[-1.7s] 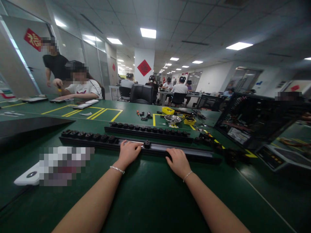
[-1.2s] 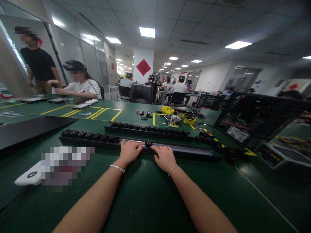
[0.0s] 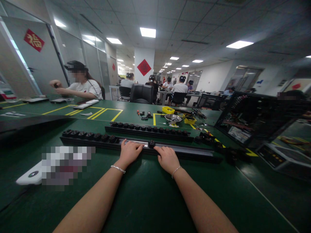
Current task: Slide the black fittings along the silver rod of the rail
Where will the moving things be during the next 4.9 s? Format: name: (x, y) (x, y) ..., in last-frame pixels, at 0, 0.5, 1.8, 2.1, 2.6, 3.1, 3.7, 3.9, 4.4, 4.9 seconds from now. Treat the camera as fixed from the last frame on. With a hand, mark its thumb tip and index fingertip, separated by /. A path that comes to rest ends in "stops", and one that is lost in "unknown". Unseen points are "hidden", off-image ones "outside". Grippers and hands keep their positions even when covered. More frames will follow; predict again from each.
small black fitting: (152, 144) (153, 144) (155, 144) (157, 145) (157, 145) (159, 145) (161, 145) (161, 145) (162, 145) (163, 146)
right hand: (159, 156)/(154, 148) (160, 156)/(155, 148) (163, 156)/(158, 149) (165, 156)/(160, 149) (165, 156)/(160, 149) (166, 156)/(162, 149) (168, 155)/(163, 150) stops

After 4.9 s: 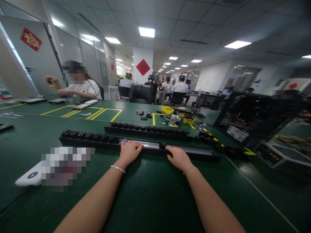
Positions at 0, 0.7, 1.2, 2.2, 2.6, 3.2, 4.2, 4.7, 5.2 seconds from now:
small black fitting: (163, 146) (164, 146) (166, 146) (168, 146) (168, 146) (169, 146) (172, 146) (173, 147) (175, 147)
right hand: (169, 155)/(165, 151) (170, 156)/(167, 151) (171, 156)/(168, 151) (174, 156)/(170, 151) (175, 156)/(170, 151) (176, 156)/(172, 151) (179, 156)/(175, 151) (180, 156)/(175, 151) (181, 156)/(177, 152)

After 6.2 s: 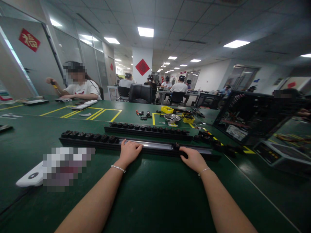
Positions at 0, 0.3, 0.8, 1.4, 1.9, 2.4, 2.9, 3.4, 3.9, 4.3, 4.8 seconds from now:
small black fitting: (176, 147) (176, 147) (177, 147) (178, 147) (179, 147) (181, 148) (185, 147) stops
right hand: (182, 156)/(178, 151) (182, 155)/(179, 151) (182, 155)/(179, 151) (183, 155)/(180, 151) (183, 155)/(181, 152) (185, 154)/(183, 153) (181, 147)/(187, 144) (181, 147)/(186, 144) (183, 148)/(186, 144) stops

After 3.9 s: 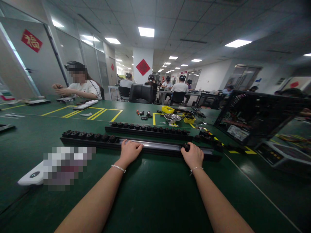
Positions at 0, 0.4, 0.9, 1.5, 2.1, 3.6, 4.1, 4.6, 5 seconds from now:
small black fitting: (187, 147) (187, 147) (187, 146) (188, 146) (189, 146) (192, 147) stops
right hand: (183, 148)/(187, 144) (184, 148)/(187, 144) (184, 149)/(187, 143) (186, 149)/(188, 144) (186, 149)/(190, 143) (189, 149)/(193, 143) stops

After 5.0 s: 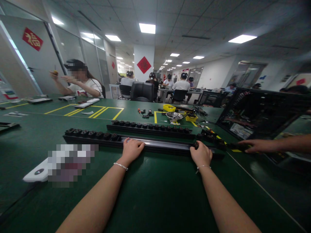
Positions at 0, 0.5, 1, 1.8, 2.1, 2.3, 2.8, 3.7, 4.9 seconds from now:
small black fitting: (196, 145) (198, 145) (198, 145) (201, 146) (202, 146) (202, 146) (203, 146) (205, 147) (207, 147)
left hand: (144, 143)/(144, 148) (143, 143)/(144, 148) (144, 143)/(143, 149) (144, 143)/(144, 148) (144, 143)/(144, 144) (142, 143)/(142, 138) (142, 143)/(143, 139) (142, 143)/(143, 140) (142, 143)/(142, 147)
right hand: (194, 148)/(196, 142) (195, 148)/(198, 142) (196, 148)/(199, 142) (198, 148)/(202, 143) (200, 148)/(202, 142) (199, 148)/(203, 143) (200, 148)/(202, 143) (201, 148)/(205, 143) (204, 148)/(207, 144)

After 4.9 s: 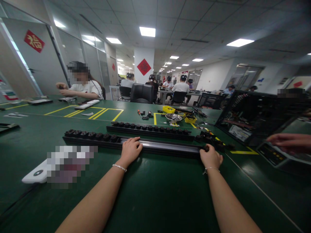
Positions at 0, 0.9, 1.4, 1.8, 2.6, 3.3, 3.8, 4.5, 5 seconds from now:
small black fitting: (206, 148) (209, 149) (209, 149) (211, 149) (215, 150) (218, 151) (222, 152) (225, 153) (227, 154)
right hand: (203, 150)/(206, 146) (205, 150)/(209, 147) (204, 150)/(210, 147) (206, 150)/(213, 147) (209, 151)/(216, 149) (211, 151)/(220, 151) (215, 152)/(225, 153) (218, 153)/(225, 153) (220, 152)/(227, 154)

